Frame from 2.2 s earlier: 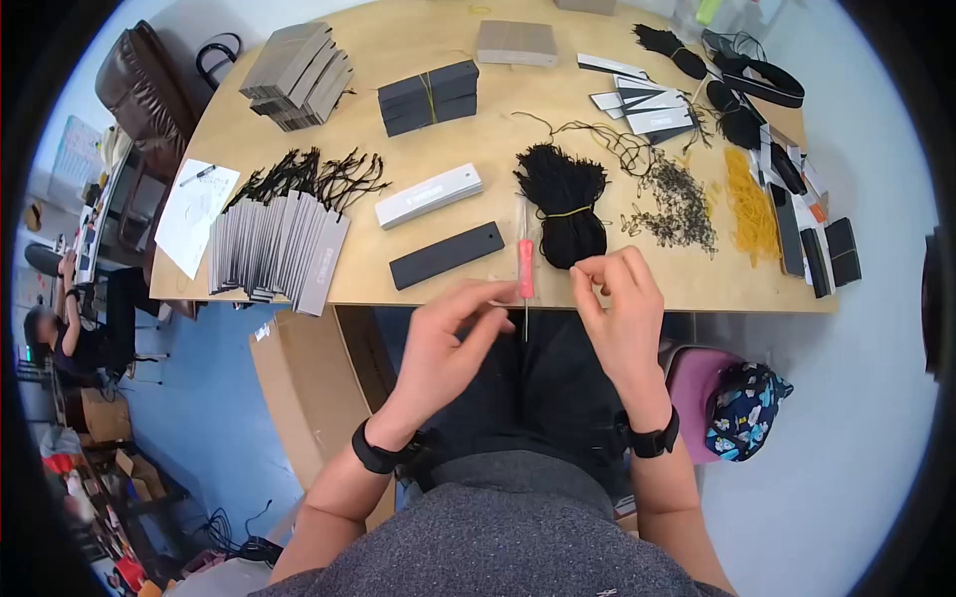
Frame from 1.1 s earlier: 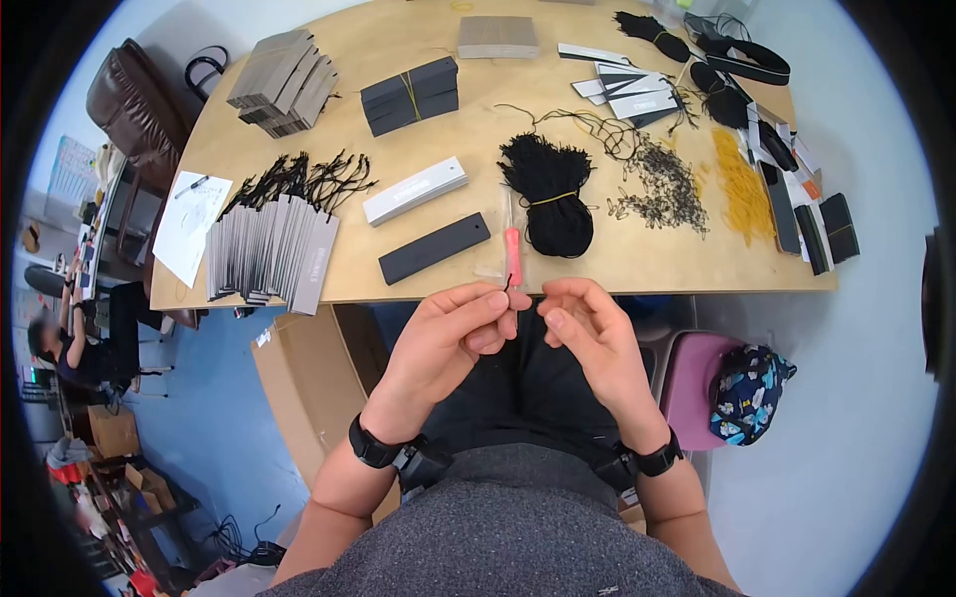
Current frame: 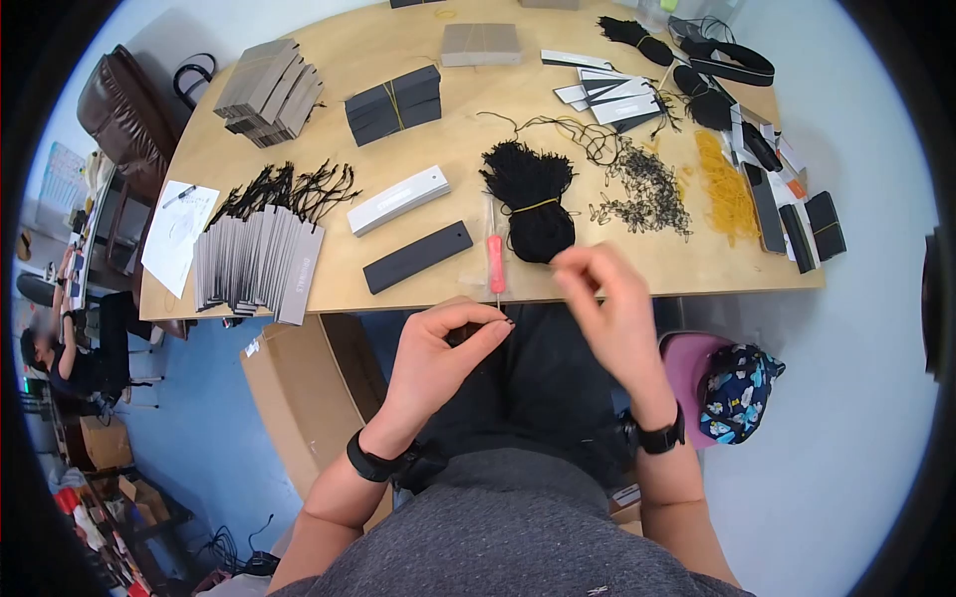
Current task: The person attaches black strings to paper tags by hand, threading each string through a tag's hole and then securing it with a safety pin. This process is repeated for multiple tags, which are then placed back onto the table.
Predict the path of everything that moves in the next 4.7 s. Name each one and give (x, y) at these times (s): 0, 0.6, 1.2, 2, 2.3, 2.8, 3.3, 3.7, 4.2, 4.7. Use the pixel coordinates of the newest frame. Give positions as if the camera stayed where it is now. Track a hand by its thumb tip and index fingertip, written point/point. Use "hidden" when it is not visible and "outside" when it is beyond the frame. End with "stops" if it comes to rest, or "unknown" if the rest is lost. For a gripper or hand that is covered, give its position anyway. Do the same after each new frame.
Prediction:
black string: (508, 321) hidden hidden (473, 329) (471, 330) (470, 323) (484, 316) (494, 324) (484, 327) (483, 328)
left hand: (500, 331)/(503, 325) (473, 340)/(477, 334) (378, 346)/(383, 341) (460, 335)/(464, 332) (459, 336)/(465, 332) (462, 332)/(468, 328) (458, 334)/(467, 330) (481, 333)/(484, 315) (469, 327)/(479, 320) (471, 327)/(480, 320)
right hand: (564, 276)/(563, 264) (587, 217)/(590, 213) (585, 231)/(570, 210) (485, 321)/(496, 348) (481, 329)/(485, 351) (482, 331)/(482, 306) (512, 311)/(516, 302) (499, 339)/(510, 329) (502, 338)/(501, 320) (499, 338)/(501, 323)

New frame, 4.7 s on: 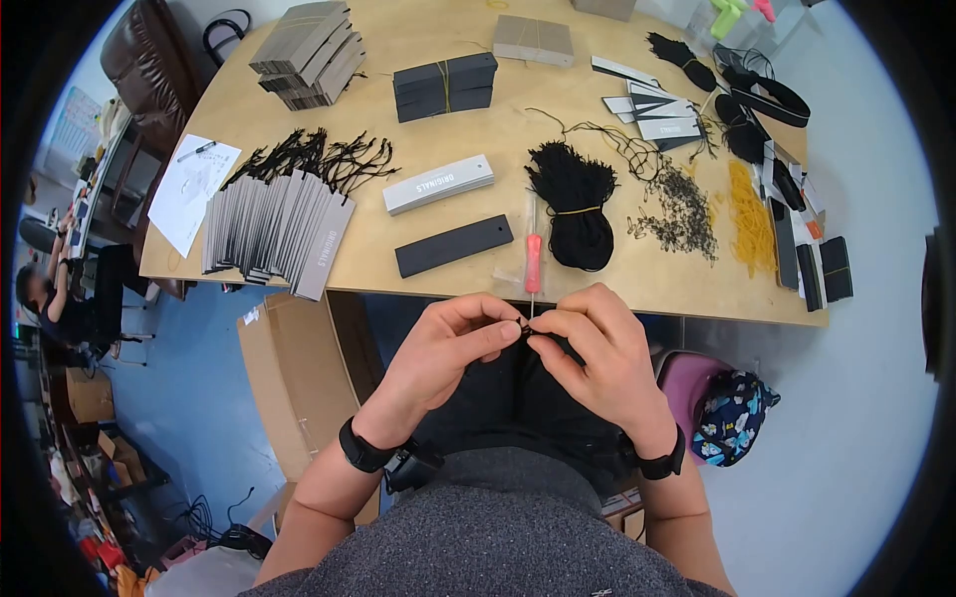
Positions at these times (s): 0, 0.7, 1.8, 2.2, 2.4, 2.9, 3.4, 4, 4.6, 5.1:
black string: (526, 328) (521, 342) (537, 331) (546, 340) (554, 343) (538, 333) (547, 353) (547, 362) (548, 359) (542, 344)
light gray paper tag: (438, 181) (438, 181) (438, 181) (438, 181) (438, 181) (438, 181) (469, 195) (483, 238) (510, 338) (509, 336)
black paper tag: (454, 245) (454, 245) (454, 245) (454, 245) (454, 245) (454, 245) (454, 245) hidden hidden (487, 337)
left hand: (513, 325)/(521, 319) (514, 336)/(520, 336) (513, 334)/(528, 320) (494, 348)/(507, 327) (498, 351)/(509, 326) (485, 229)/(490, 196) (469, 200)/(459, 168) (484, 253)/(482, 220) (515, 353)/(518, 316) (519, 345)/(524, 325)
right hand: (540, 341)/(548, 326) (539, 349)/(540, 333) (554, 334)/(560, 325) (596, 344)/(602, 334) (603, 345)/(607, 313) (553, 340)/(552, 343) (565, 359)/(567, 362) (565, 370)/(567, 371) (565, 369)/(564, 372) (558, 345)/(559, 349)

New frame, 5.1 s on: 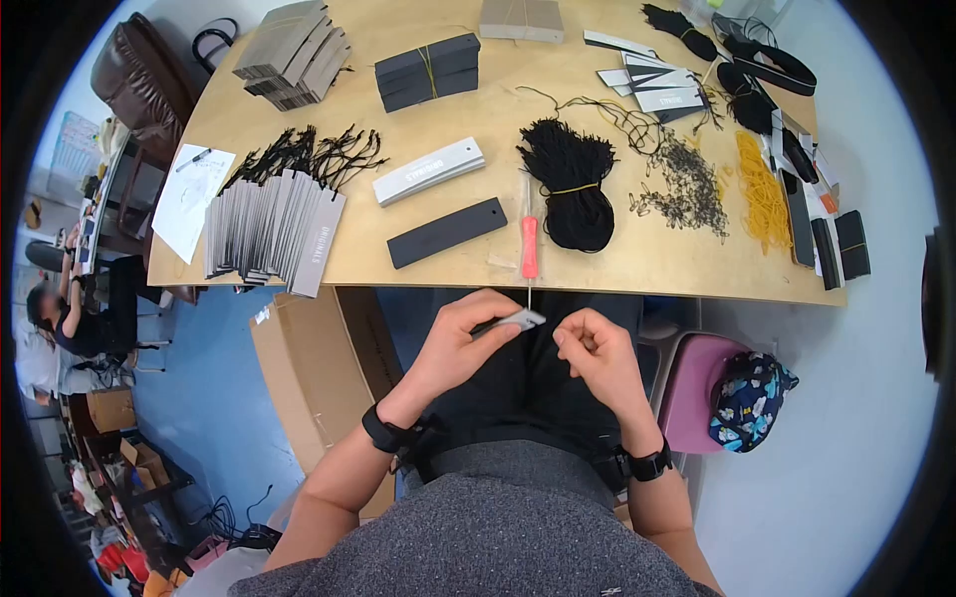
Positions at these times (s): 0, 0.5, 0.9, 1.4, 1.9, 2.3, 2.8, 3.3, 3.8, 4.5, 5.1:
black string: (544, 331) (534, 343) (530, 345) (520, 360) (548, 351) (555, 350) (553, 353) (550, 342) (541, 345) (552, 333) hidden
light gray paper tag: (508, 324) (500, 359) (497, 358) (494, 346) (501, 349) (495, 357) (493, 370) (490, 378) (491, 375) (483, 371) (435, 341)
black paper tag: (485, 325) (478, 355) hidden hidden hidden hidden hidden hidden hidden hidden hidden
left hand: (517, 333)/(522, 313) (503, 368)/(517, 351) (496, 368)/(511, 352) (501, 355)/(513, 337) (503, 358)/(516, 334) (493, 362)/(519, 332) (500, 382)/(524, 339) (505, 385)/(523, 342) (507, 370)/(520, 324) (503, 367)/(507, 324) (437, 343)/(463, 288)
right hand: (560, 332)/(561, 336) (556, 327)/(546, 312) (546, 331)/(544, 346) (524, 371)/(523, 349) (556, 340)/(559, 348) (587, 346)/(579, 341) (579, 348)/(570, 337) (577, 332)/(571, 320) (555, 340)/(549, 326) (590, 326)/(593, 321) (584, 346)/(556, 330)

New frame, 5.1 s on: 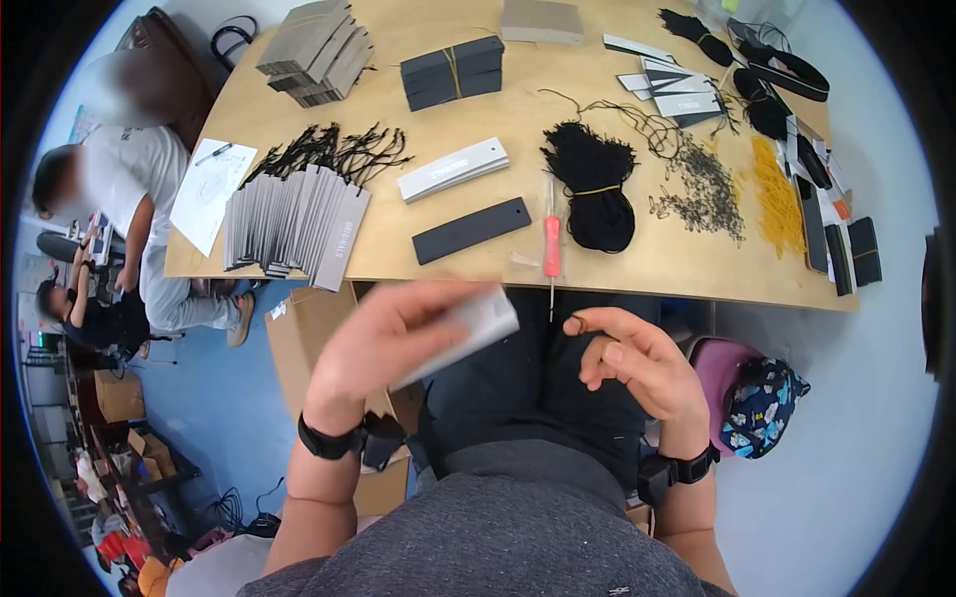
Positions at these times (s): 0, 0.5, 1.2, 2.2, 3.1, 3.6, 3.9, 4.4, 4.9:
light gray paper tag: (462, 334) (352, 217) (348, 237) stops
black string: hidden hidden (580, 282) (538, 299) (564, 325) (561, 307) stops
small safety pin: hidden hidden hidden hidden hidden hidden (598, 297) (570, 311) (570, 312)
left hand: (463, 337)/(489, 283) (340, 229)/(349, 180) (555, 263)/(586, 281) (525, 290)/(553, 299) (555, 333)/(558, 330) (554, 309)/(561, 315) (556, 309)/(562, 312) (550, 315)/(551, 308) (555, 312)/(553, 307)
right hand: (606, 343)/(579, 327) (597, 322)/(591, 306) (575, 339)/(571, 322) (569, 320)/(566, 301) (650, 256)/(652, 245) (671, 231)/(679, 229) (605, 291)/(596, 315) (581, 302)/(583, 331) (580, 300)/(581, 329)

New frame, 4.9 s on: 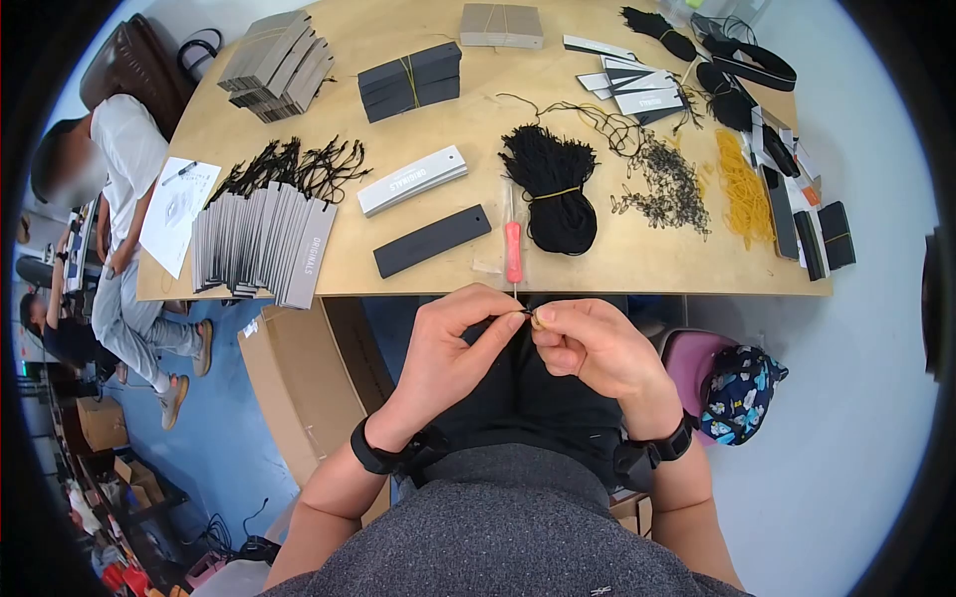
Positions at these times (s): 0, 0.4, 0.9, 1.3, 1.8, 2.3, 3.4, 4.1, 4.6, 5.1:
black string: (527, 313) (524, 316) (527, 317) (536, 320) (535, 324) (531, 340) (525, 321) (542, 326) (500, 343) (529, 341)
light gray paper tag: (411, 178) (411, 178) (411, 178) (411, 178) (411, 178) (411, 178) (411, 178) (411, 178) (411, 178) (435, 164)
small safety pin: (533, 318) (527, 318) (524, 320) (519, 341) (525, 340) (531, 340) hidden hidden hidden hidden
left hand: (518, 319)/(516, 314) (516, 319)/(512, 315) (518, 322)/(521, 316) (504, 336)/(517, 334) (518, 331)/(525, 316) (522, 337)/(527, 338) (517, 320)/(521, 316) (500, 333)/(511, 317) (516, 347)/(525, 314) (440, 177)/(436, 148)
right hand: (542, 306)/(546, 334) (536, 321)/(534, 327) (538, 328)/(548, 318) (563, 302)/(573, 297) (538, 335)/(549, 326) (545, 337)/(541, 318) (538, 327)/(548, 318) (579, 326)/(588, 320) (527, 354)/(514, 299) (546, 349)/(545, 347)

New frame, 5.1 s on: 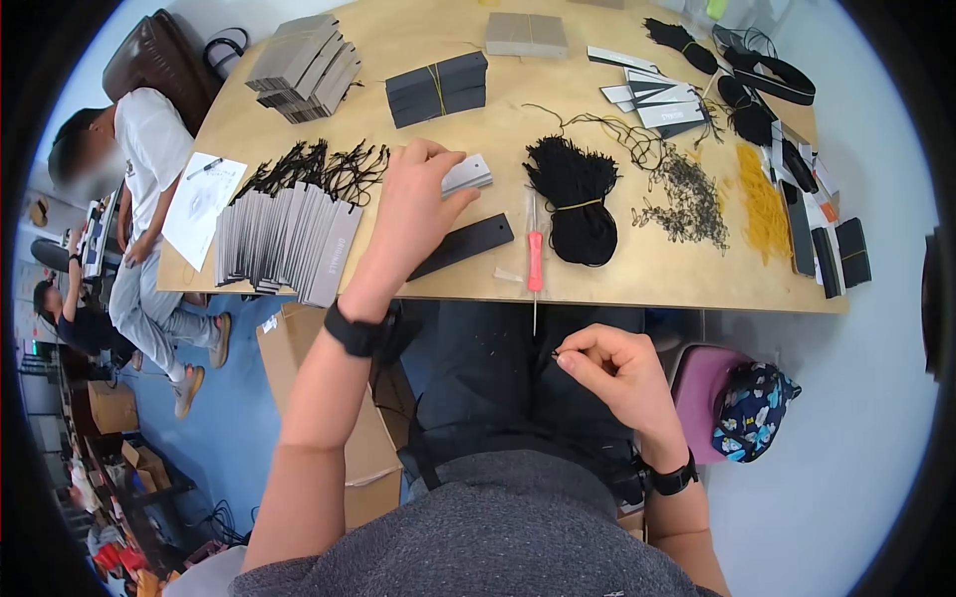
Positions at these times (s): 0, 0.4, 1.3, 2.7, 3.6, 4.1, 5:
black string: (547, 349) (548, 358) (551, 370) (533, 353) (530, 370) (521, 366) (584, 359)
light gray paper tag: (460, 172) (469, 185) (493, 294) (505, 361) (505, 369) (502, 358) (503, 383)
black paper tag: (463, 243) (463, 243) hidden (483, 356) hidden hidden hidden
left hand: (465, 185)/(461, 156) (469, 204)/(461, 176) (489, 310)/(498, 271) (510, 369)/(521, 351) (509, 375)/(520, 358) (506, 365)/(518, 348) (506, 393)/(537, 361)
right hand: (563, 358)/(562, 356) (564, 368)/(564, 366) (567, 378)/(567, 376) (557, 358)/(546, 345) (549, 377)/(552, 386) (528, 386)/(529, 354) (645, 320)/(628, 331)

